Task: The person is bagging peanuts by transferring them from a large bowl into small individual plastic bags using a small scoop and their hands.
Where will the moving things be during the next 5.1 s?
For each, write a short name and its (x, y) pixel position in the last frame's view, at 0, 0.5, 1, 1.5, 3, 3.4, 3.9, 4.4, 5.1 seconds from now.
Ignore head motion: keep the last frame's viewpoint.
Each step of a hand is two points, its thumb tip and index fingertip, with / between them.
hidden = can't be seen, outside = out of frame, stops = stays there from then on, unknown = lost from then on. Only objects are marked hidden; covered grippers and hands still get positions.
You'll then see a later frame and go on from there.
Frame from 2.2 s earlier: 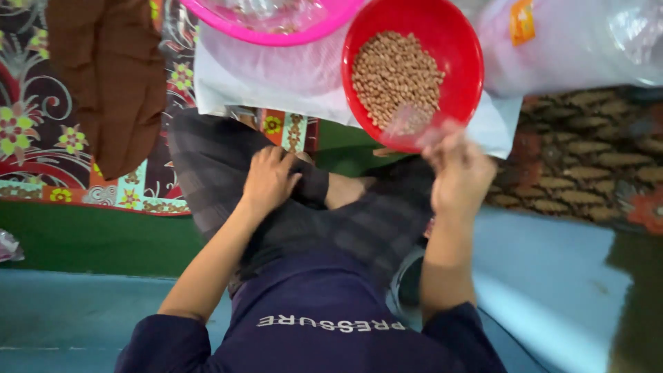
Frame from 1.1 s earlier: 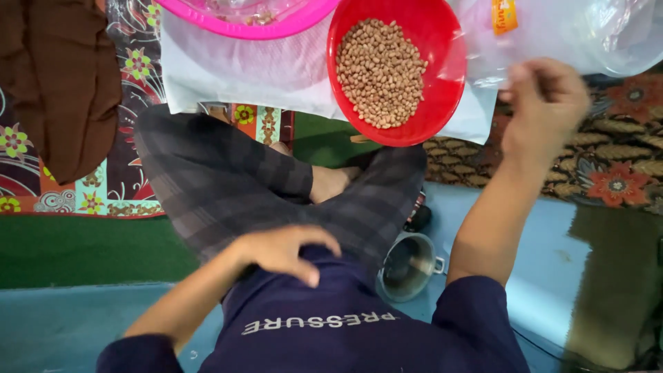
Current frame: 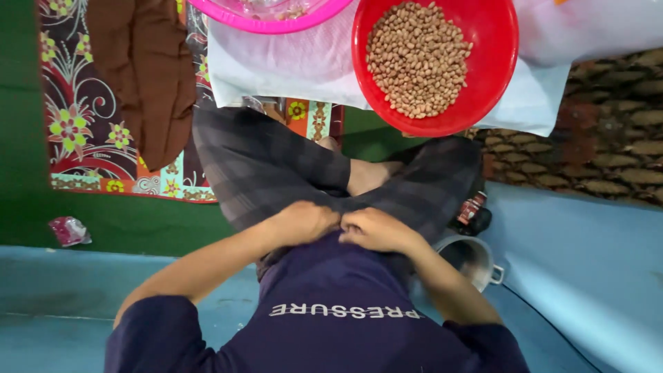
small clear plastic bag: hidden hidden hidden outside (343, 162) (350, 184) (354, 175) (388, 154) (513, 51)
left hand: (336, 226)/(328, 226) outside outside outside (344, 186)/(342, 180) (346, 182)/(345, 188) (347, 183)/(349, 179) (344, 172)/(341, 166) (329, 184)/(329, 180)
right hand: (345, 237)/(348, 230) (344, 167)/(344, 166) (345, 163)/(344, 160) (346, 185)/(347, 169) (342, 182)/(348, 178) (353, 183)/(357, 187) (361, 178)/(368, 155) (424, 163)/(428, 149) (575, 38)/(583, 22)

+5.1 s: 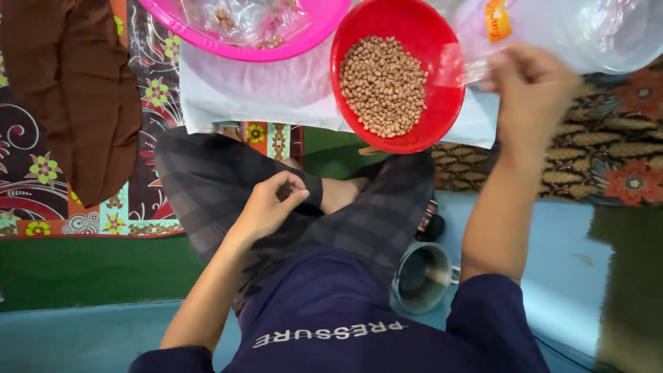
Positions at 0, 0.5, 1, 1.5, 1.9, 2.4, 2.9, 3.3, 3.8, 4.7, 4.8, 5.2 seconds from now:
small clear plastic bag: hidden hidden hidden hidden (340, 184) (320, 190) (334, 165) (336, 156) (333, 162) (337, 192) (360, 164) (424, 65)
left hand: (303, 196)/(302, 192) (299, 192)/(298, 188) (218, 4)/outside outside (324, 189)/(332, 179) (312, 200)/(311, 192) (314, 177)/(312, 175) (323, 172)/(318, 176) (337, 176)/(328, 181) (327, 194)/(325, 184) (324, 184)/(322, 174) (283, 169)/(278, 156)
right hand: (503, 59)/(508, 46) (622, 77)/(645, 57) (369, 187)/(367, 180) (340, 194)/(339, 183) (323, 205)/(344, 157) (330, 182)/(332, 175) (352, 162)/(354, 161) (350, 166)/(353, 171) (339, 170)/(352, 184) (357, 186)/(353, 180) (385, 162)/(386, 164) (447, 66)/(444, 60)

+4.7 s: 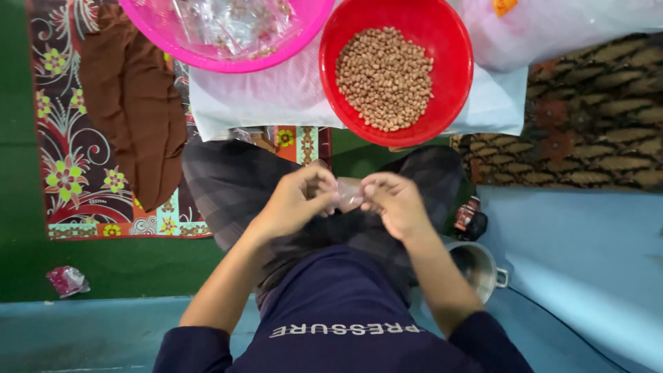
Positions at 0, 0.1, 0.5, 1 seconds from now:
small clear plastic bag: (348, 194) (369, 165) (426, 60) (430, 52)
left hand: (334, 196)/(333, 185) (331, 186)/(330, 176) (304, 172)/(300, 160) (307, 173)/(301, 165)
right hand: (371, 188)/(368, 181) (395, 163)/(396, 165) (450, 58)/(448, 52) (453, 42)/(455, 34)

